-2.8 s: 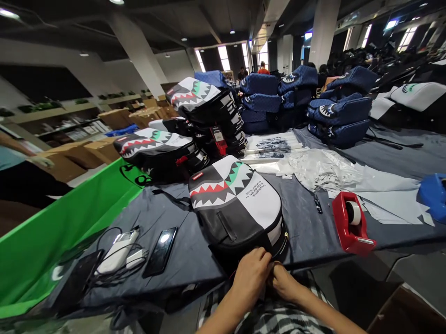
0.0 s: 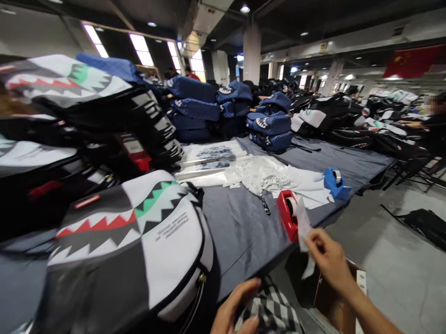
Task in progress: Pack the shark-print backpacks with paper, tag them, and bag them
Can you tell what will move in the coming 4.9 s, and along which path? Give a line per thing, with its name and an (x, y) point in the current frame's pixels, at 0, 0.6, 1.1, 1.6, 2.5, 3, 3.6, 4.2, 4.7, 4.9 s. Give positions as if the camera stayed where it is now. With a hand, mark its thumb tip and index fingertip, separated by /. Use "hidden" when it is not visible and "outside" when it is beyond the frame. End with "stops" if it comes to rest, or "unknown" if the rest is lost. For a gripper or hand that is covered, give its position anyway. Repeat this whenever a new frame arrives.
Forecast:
black and white shark-print backpack: (129, 255) (129, 255) (129, 255) (129, 255) (133, 262) (138, 267) (129, 261) (75, 272) (102, 266) (114, 258)
long white tissue paper sheet: (305, 237) outside outside outside outside outside outside outside (114, 333) (144, 312)
left hand: (255, 317)/(254, 282) outside outside outside outside/(173, 330) outside outside outside (90, 333)/outside (131, 331)/outside
right hand: (302, 237)/(305, 243) outside outside (201, 330)/(205, 314) (202, 294)/(190, 293) (203, 306)/(208, 304) (195, 303)/(201, 287) (143, 276)/(161, 273) (169, 289)/(180, 282) (193, 253)/(189, 266)

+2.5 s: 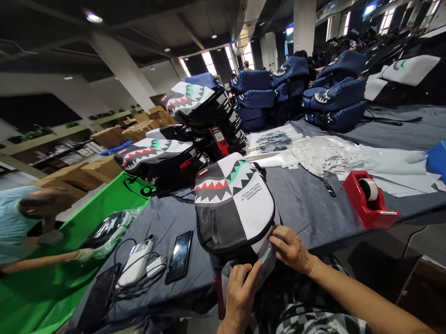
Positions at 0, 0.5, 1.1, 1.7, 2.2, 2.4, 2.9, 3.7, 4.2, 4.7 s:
black and white shark-print backpack: (234, 209) (236, 214) (232, 207) (219, 200) (226, 202) (230, 200) (225, 198) (232, 208) stops
long white tissue paper sheet: (263, 263) (265, 267) (256, 258) (240, 220) (251, 227) (261, 225) (256, 235) (256, 253) (260, 251) (260, 260)
left hand: (253, 272)/(260, 261) (242, 274)/(250, 272) (241, 258)/(238, 265) (209, 216)/(216, 228) (228, 235)/(226, 245) (244, 244)/(239, 248) (246, 254)/(245, 257) (233, 256)/(236, 256) (241, 258)/(244, 260) (249, 279)/(249, 279)
right hand: (277, 246)/(269, 241) (277, 255)/(281, 255) (272, 250)/(275, 240) (251, 211)/(261, 212) (262, 227)/(268, 226) (273, 210)/(271, 218) (269, 217)/(264, 225) (268, 231)/(270, 235) (270, 234)/(276, 233) (277, 233)/(278, 236)

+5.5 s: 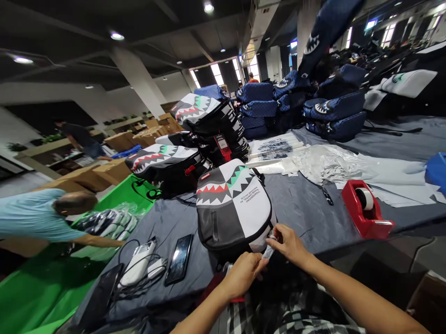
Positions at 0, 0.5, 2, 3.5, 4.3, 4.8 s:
black and white shark-print backpack: (234, 209) (234, 207) (238, 205) (234, 202) (241, 202) (241, 202)
long white tissue paper sheet: (268, 252) (267, 245) (272, 235) (280, 229) stops
left hand: (268, 257)/(265, 272) (266, 263)/(263, 271) (269, 233)/(271, 254) (276, 246)/(279, 244) (276, 244)/(277, 250) (275, 244)/(279, 245)
right hand: (267, 237)/(275, 238) (270, 226)/(275, 232) (269, 252)/(268, 244) (387, 226)/(394, 240) (276, 248)/(277, 255) (275, 247)/(274, 251)

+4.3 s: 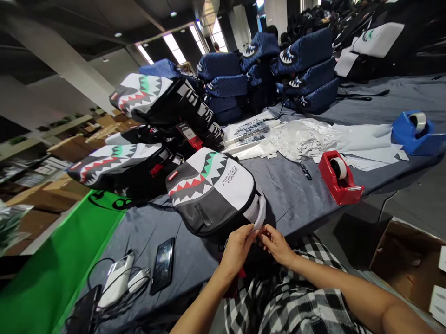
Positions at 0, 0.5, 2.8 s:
long white tissue paper sheet: (260, 213) (262, 213) (264, 229)
right hand: (258, 234)/(261, 239) (257, 233)/(258, 236) (272, 201)/(272, 197)

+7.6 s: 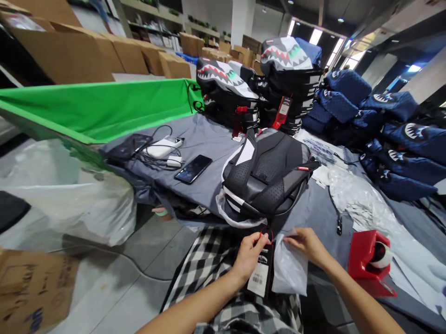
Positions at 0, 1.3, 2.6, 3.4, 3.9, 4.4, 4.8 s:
small white tissue paper sheet: (290, 264) (278, 228) (262, 229) (267, 227) (265, 228) (264, 230) (270, 227)
red and black hang tag: (260, 274) (280, 269) (266, 257) (267, 255) (264, 255) (264, 259) (270, 256)
left hand: (269, 234)/(269, 247) (271, 252)/(275, 244) (265, 226)/(264, 223) (268, 223)/(264, 222) (267, 225)/(265, 225) (265, 229)/(266, 226) (272, 228)/(273, 223)
right hand: (283, 240)/(284, 245) (268, 226)/(273, 228) (266, 228)/(264, 226) (272, 222)/(273, 225) (269, 228)/(267, 233) (269, 220)/(271, 229) (274, 220)/(274, 228)

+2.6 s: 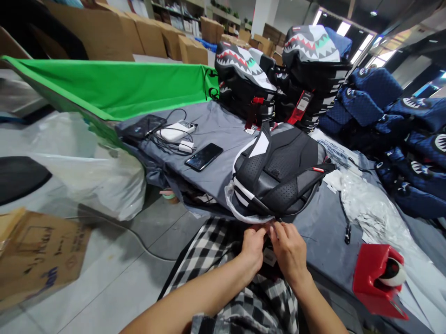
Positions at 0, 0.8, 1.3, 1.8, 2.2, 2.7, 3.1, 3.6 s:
small white tissue paper sheet: (269, 227) (275, 226) (272, 227) (271, 228) (277, 226) (279, 236) stops
red and black hang tag: (270, 257) (272, 255) (269, 254) (268, 259) (275, 256) (276, 260) (278, 264) (279, 263)
left hand: (273, 225)/(271, 222) (276, 222)/(271, 221) (276, 225)/(273, 224) (273, 228)/(273, 225) (280, 229)/(280, 223) (282, 230)/(275, 223) stops
right hand: (274, 227)/(271, 225) (280, 222)/(281, 224) (277, 228)/(273, 233) (278, 220)/(278, 229) (283, 220)/(281, 228) (387, 280)/(383, 285) (401, 292)/(391, 300) (346, 274)/(344, 290)

